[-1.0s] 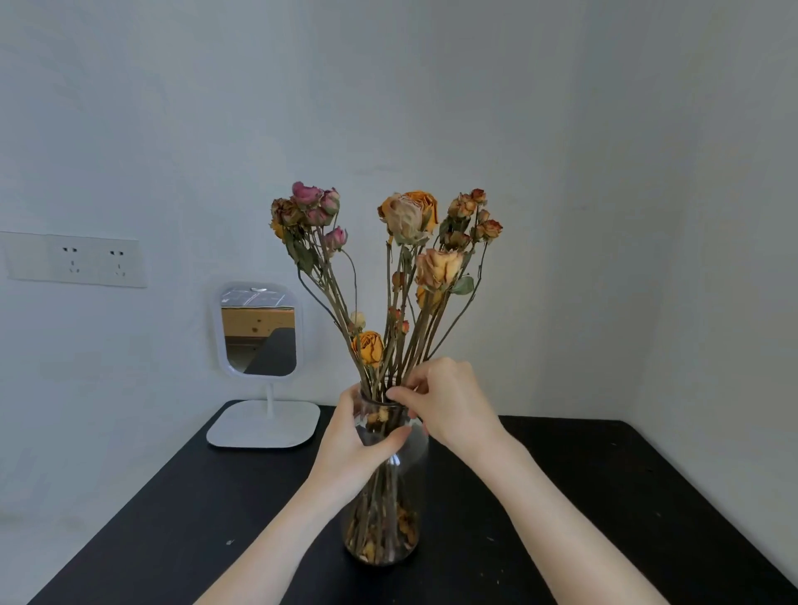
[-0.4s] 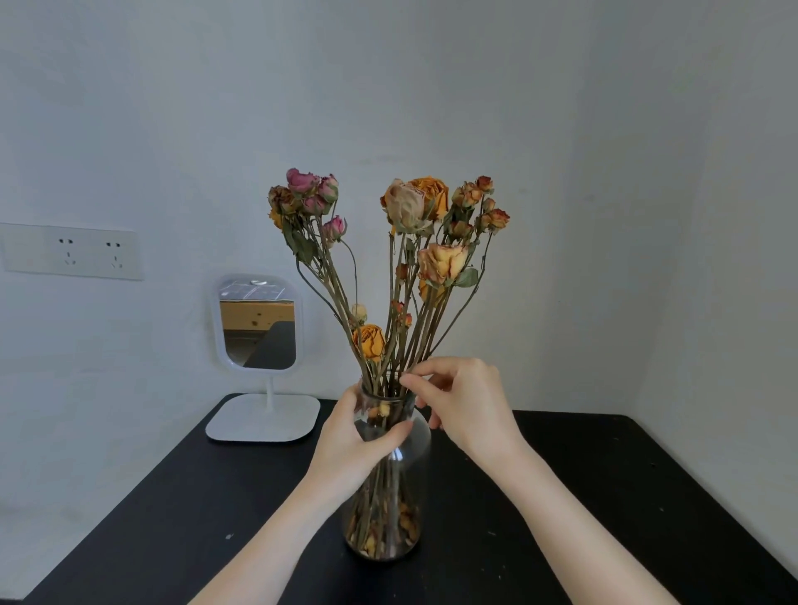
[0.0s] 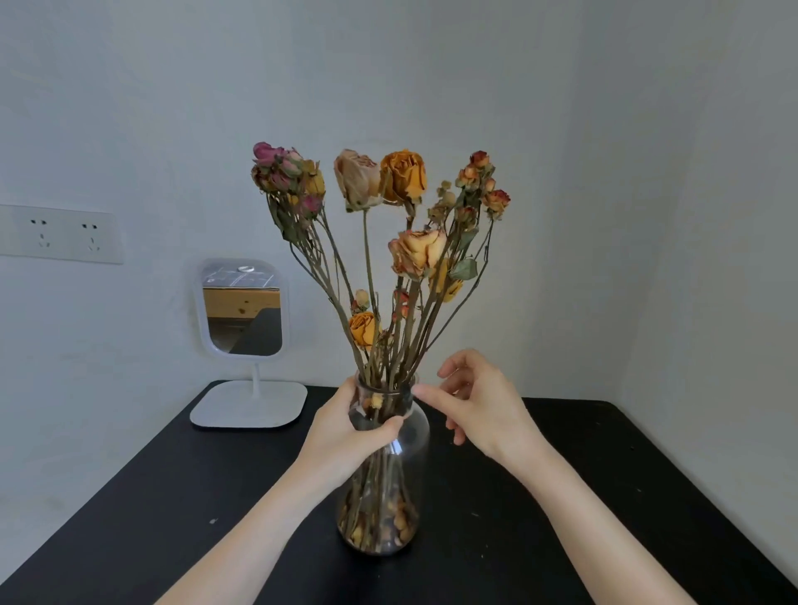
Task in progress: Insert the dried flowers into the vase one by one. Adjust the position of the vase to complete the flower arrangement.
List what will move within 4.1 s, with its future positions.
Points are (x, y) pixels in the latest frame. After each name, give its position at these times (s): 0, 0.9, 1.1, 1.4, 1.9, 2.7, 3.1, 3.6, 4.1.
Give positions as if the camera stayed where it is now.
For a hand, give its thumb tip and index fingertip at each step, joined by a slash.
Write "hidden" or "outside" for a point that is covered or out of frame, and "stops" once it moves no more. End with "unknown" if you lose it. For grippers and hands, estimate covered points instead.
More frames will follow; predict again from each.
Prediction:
clear glass vase: (382, 469) (384, 474) (384, 474) (384, 474) (384, 474) (382, 467) (394, 427) (407, 359) (407, 363)
bunch of dried flowers: (389, 266) (388, 268) (389, 263) (385, 260) (389, 233) (393, 260) (417, 229) (414, 222) (410, 230)
left hand: (404, 419)/(388, 375) (377, 394)/(377, 354) (391, 376)/(393, 361) (376, 391)/(381, 359) (375, 348)/(377, 326) (396, 527)/(379, 430) (416, 470)/(382, 404) (428, 386)/(381, 343) (426, 385)/(383, 349)
right hand: (412, 383)/(432, 372) (398, 383)/(402, 345) (387, 371)/(388, 370) (403, 379)/(406, 335) (402, 352)/(401, 336) (375, 423)/(381, 397) (387, 378)/(394, 349) (399, 325)/(403, 304) (398, 330)/(402, 309)

